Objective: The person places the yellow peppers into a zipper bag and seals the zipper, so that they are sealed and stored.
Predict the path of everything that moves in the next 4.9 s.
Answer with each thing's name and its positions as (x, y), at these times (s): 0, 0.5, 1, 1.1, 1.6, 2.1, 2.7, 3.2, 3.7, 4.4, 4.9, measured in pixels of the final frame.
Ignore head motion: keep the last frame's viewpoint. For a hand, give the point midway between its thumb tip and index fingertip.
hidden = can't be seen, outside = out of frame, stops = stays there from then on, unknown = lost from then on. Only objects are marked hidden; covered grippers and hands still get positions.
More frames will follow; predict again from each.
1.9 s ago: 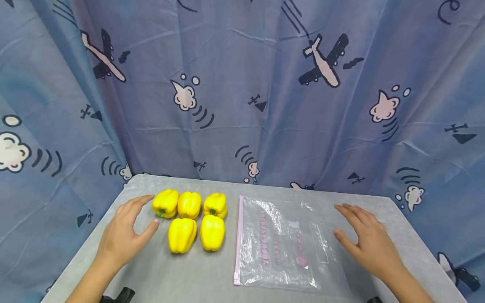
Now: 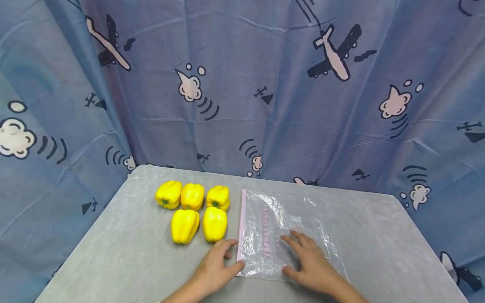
right hand: (289, 250) (286, 253) (284, 254) (284, 253) (277, 252) (267, 240) (256, 226) (251, 219) (253, 220) (261, 220) (264, 218)

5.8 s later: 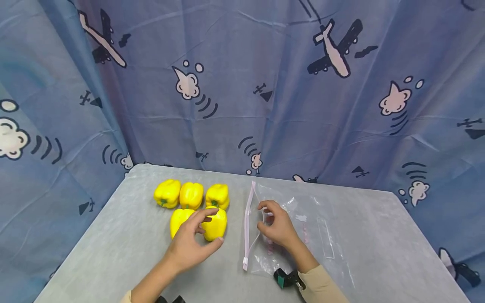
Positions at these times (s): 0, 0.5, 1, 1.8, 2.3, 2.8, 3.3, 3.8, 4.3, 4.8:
yellow bell pepper: (183, 224) (183, 224) (184, 225) (183, 224) (184, 223) (181, 220) (190, 221) (224, 222) (242, 219) (244, 219)
left hand: (229, 225) (208, 213) (191, 213) (194, 217) (194, 218) (190, 214) (201, 214) (233, 217) (252, 212) (255, 213)

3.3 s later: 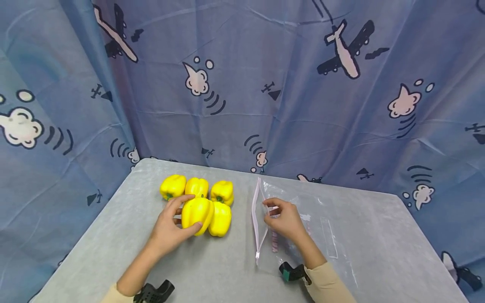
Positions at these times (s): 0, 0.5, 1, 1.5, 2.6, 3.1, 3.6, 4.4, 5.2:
yellow bell pepper: (197, 216) (230, 219) (247, 215) (249, 216) (256, 216) (258, 219) (261, 222) stops
left hand: (208, 209) (239, 213) (259, 209) (261, 210) (265, 212) (268, 215) (272, 217) (274, 219) (266, 220)
right hand: (273, 210) (273, 209) (273, 209) (274, 208) (277, 207) (279, 208) (281, 208) stops

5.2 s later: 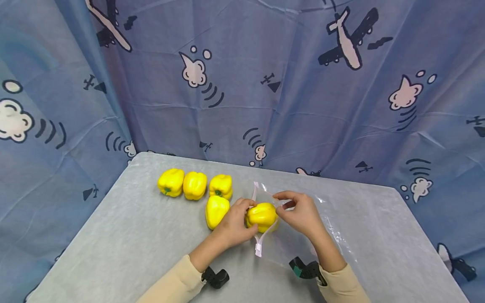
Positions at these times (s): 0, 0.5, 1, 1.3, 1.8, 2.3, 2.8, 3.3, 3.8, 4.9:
yellow bell pepper: (262, 217) (267, 219) (272, 223) (273, 223) (272, 221) (281, 222) stops
left hand: (265, 214) (270, 214) (276, 217) (277, 217) (273, 217) (264, 214) (250, 209) (232, 209) (225, 211) (230, 211)

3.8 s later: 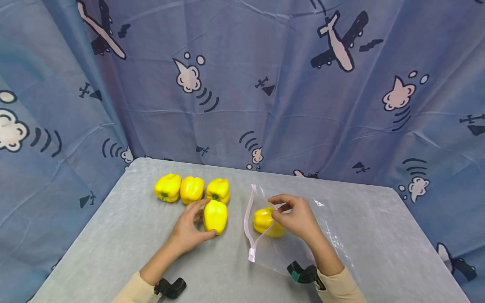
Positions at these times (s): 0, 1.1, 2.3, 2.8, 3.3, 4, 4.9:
yellow bell pepper: (215, 217) (221, 219) (248, 222) (257, 223) (263, 223) (266, 224) (268, 226)
left hand: (222, 215) (227, 215) (254, 216) (263, 216) (269, 216) (270, 219) (259, 214)

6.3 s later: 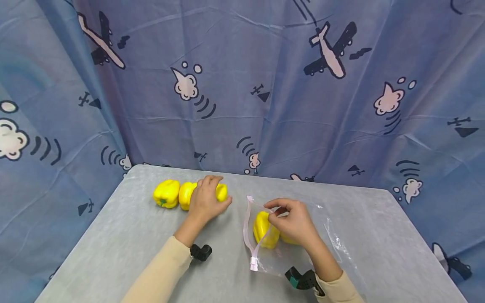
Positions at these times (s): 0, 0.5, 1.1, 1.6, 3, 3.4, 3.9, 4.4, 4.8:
yellow bell pepper: (217, 195) (217, 197) (221, 195) (228, 207) (253, 235) (256, 233) (258, 232) (257, 231) (258, 228)
left hand: (234, 187) (233, 187) (236, 192) (241, 199) (263, 222) (267, 219) (270, 218) (267, 218) (267, 215)

